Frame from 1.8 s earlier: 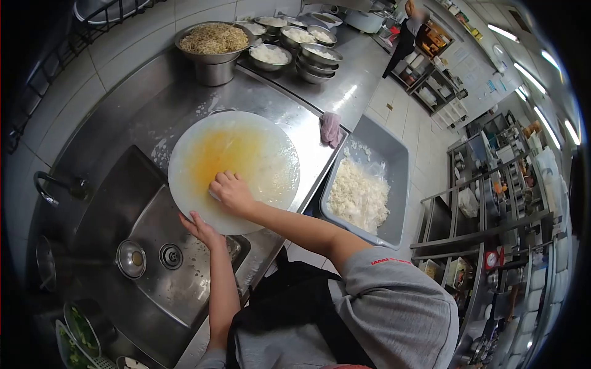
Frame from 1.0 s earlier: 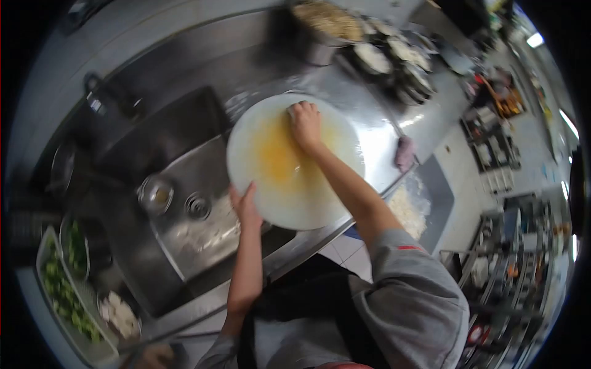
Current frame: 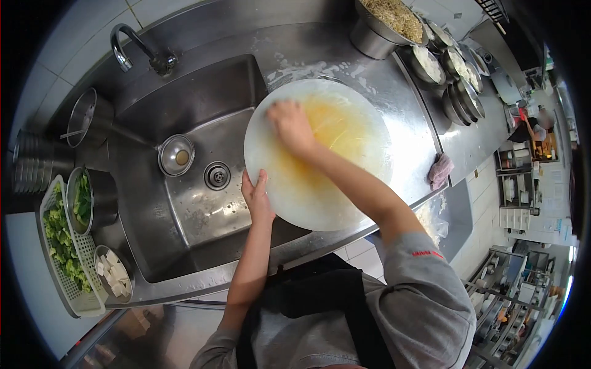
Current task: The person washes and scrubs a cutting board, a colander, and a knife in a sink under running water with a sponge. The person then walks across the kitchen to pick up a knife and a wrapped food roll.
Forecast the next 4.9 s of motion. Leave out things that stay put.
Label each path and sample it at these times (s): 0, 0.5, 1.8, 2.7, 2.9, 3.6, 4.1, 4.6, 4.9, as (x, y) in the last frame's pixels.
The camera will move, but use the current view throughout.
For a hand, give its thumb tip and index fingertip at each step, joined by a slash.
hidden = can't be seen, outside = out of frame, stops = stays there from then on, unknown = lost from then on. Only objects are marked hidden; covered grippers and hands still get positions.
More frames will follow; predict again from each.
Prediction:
round white cutting board with yellow stain: (318, 154) (319, 158) (325, 161) (328, 159) (329, 152) (328, 161) (327, 136) (322, 134) (329, 143)
green and white scouring sponge: (275, 113) (306, 176) (293, 106) (356, 110) (284, 151) (320, 82) (403, 159) (397, 123) (388, 163)
left hand: (266, 168)/(258, 161) (263, 146)/(246, 132) (272, 151)/(259, 136) (278, 171)/(272, 158) (285, 175)/(275, 159) (277, 156)/(269, 147) (275, 141)/(262, 136) (265, 152)/(261, 147) (293, 175)/(287, 175)
right hand: (283, 110)/(279, 106) (311, 165)/(303, 158) (299, 115)/(292, 108) (348, 117)/(346, 111) (289, 157)/(284, 150) (319, 84)/(319, 77) (395, 152)/(398, 154) (385, 124)/(389, 125) (378, 157)/(388, 153)

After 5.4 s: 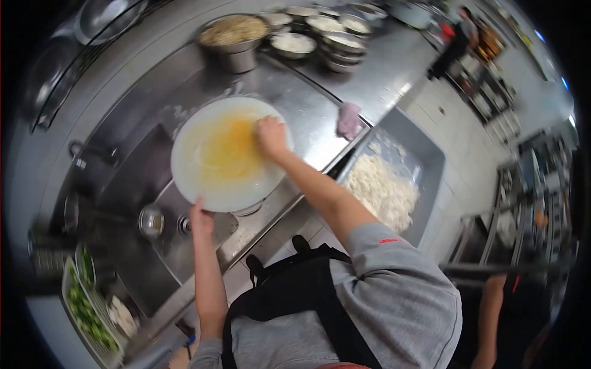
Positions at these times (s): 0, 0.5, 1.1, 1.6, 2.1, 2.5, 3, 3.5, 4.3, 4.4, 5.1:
round white cutting board with yellow stain: (231, 154) (236, 165) (236, 164) (237, 164) (235, 167) (231, 174) (225, 174) stops
green and white scouring sponge: (262, 128) (260, 148) (230, 172) (264, 154) (260, 160) (244, 210) (212, 185) (213, 178) (194, 166) (196, 130) (193, 175)
left hand: (200, 193)/(202, 189) (203, 199)/(208, 195) (199, 196)/(208, 193) (190, 180)/(189, 174) (187, 180)/(188, 176) (183, 194)/(185, 189) (181, 195)/(187, 190) (186, 202)/(185, 198) (189, 206)/(189, 201) stops
right hand: (258, 138)/(258, 134) (255, 161)/(257, 157) (226, 183)/(228, 180) (266, 157)/(265, 150) (265, 165)/(263, 156) (249, 211)/(247, 204) (220, 178)/(218, 174) (212, 166)/(211, 162) (194, 161)/(191, 159) (197, 140)/(194, 137) (192, 171)/(188, 167)

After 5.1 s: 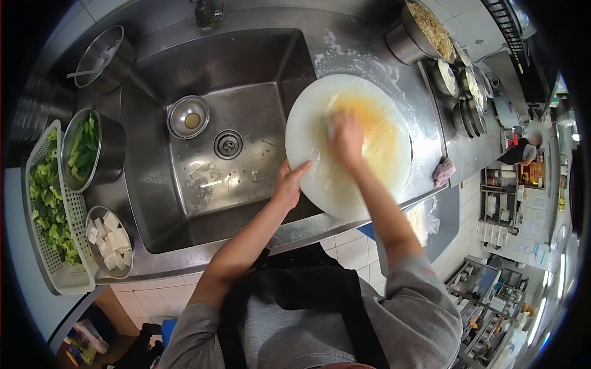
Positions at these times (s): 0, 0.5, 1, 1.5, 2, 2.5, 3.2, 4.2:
round white cutting board with yellow stain: (347, 148) (343, 148) (344, 146) (347, 146) (354, 146) (365, 142) stops
green and white scouring sponge: (332, 126) (330, 83) (368, 104) (338, 130) (326, 162) (361, 193) (431, 319) (470, 286)
left hand: (311, 160)/(307, 151) (291, 130)/(300, 129) (290, 127)/(293, 123) (299, 136)/(297, 130) (303, 133)/(302, 127) (308, 125)/(307, 116) (289, 193)/(285, 173) (441, 224)/(448, 219)
right hand: (334, 121)/(334, 115) (330, 95)/(327, 89) (357, 110)/(362, 107) (344, 134)/(344, 128) (338, 152)/(336, 148) (363, 196)/(367, 186) (441, 317)/(440, 311) (475, 284)/(474, 282)

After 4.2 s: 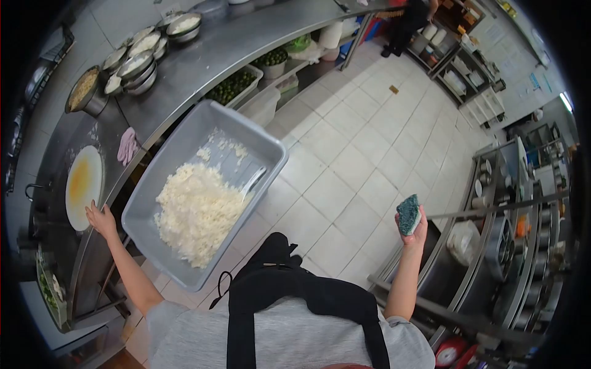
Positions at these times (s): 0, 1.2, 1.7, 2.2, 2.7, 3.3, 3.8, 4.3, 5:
green and white scouring sponge: (408, 215) (408, 123) (390, 68) (350, 36) (279, 67) (136, 238) (102, 265) (69, 239) (75, 148)
chef's knife with black handle: hidden outside outside (345, 2) (276, 54) (109, 283) (79, 288) (53, 258) (47, 218)
left hand: (103, 202)/(90, 197) (349, 10)/(345, 9) (345, 6)/(339, 5) (348, 21)/(339, 19) (297, 94)/(278, 93) (147, 275)/(137, 278) (110, 293)/(100, 287) (76, 273)/(70, 265) (61, 235)/(58, 227)
right hand: (420, 202)/(412, 199) (404, 110)/(405, 111) (385, 56)/(384, 57) (351, 23)/(344, 27) (283, 46)/(272, 55) (120, 230)/(120, 246) (92, 272)/(92, 267) (60, 239)/(60, 234) (65, 151)/(69, 146)

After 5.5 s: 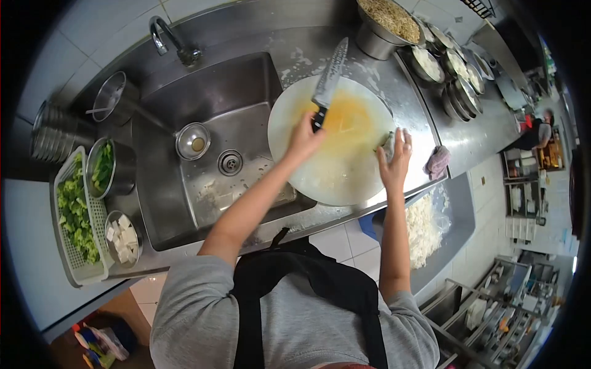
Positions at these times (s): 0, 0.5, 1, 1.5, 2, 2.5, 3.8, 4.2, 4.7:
round white cutting board with yellow stain: (332, 140) (332, 140) (330, 143) (329, 143) (327, 144) (326, 144) (318, 136) stops
chef's knife with black handle: (329, 83) (369, 158) (339, 162) (339, 170) (341, 165) (342, 152) (345, 139) (340, 141) (305, 153)
left hand: (324, 127)/(316, 113) (293, 190)/(274, 168) (298, 186)/(275, 164) (297, 187)/(275, 164) (297, 187)/(275, 164) (297, 187)/(275, 164) (289, 170)/(261, 150) (293, 178)/(266, 155) (294, 178)/(266, 155)
right hand: (379, 146)/(396, 129) (367, 188)/(377, 169) (345, 192)/(354, 167) (342, 200)/(350, 176) (345, 192)/(353, 168) (345, 178)/(350, 155) (343, 161)/(349, 138) (340, 165)/(346, 141) (320, 178)/(320, 151)

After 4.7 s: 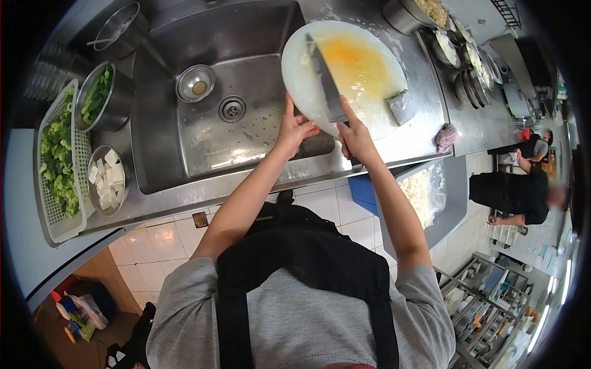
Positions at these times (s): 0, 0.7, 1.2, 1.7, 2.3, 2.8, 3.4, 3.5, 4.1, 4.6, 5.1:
round white cutting board with yellow stain: (344, 81) (343, 77) (343, 76) (343, 76) (341, 78) (341, 78) (341, 78) (341, 78) (333, 71) (341, 71) (351, 83)
green and white scouring sponge: (402, 108) (402, 108) (402, 108) (402, 108) (402, 108) (402, 108) (402, 108) (402, 108) (402, 108) (402, 108) (406, 82)
chef's knife with black handle: (332, 94) (340, 101) (352, 102) (374, 117) (326, 123) (348, 100) (330, 80) (355, 73) (316, 67) (402, 45) (412, 58)
left hand: (314, 119)/(286, 93) (298, 102)/(282, 81) (291, 107)/(283, 82) (294, 110)/(285, 83) (200, 96)/(189, 82) (179, 105)/(167, 90) (296, 144)/(300, 125) (311, 139)/(312, 119) (315, 132)/(318, 121) (305, 102)/(275, 86) (308, 88)/(288, 80)
right hand: (345, 120)/(348, 94) (351, 133)/(361, 109) (350, 136)/(364, 114) (368, 148)/(383, 128) (332, 159)/(342, 131) (348, 131)/(356, 107) (345, 109)/(349, 84) (352, 100)/(359, 79) (334, 99)/(335, 72) (415, 69)/(410, 54) (396, 78)/(409, 69)

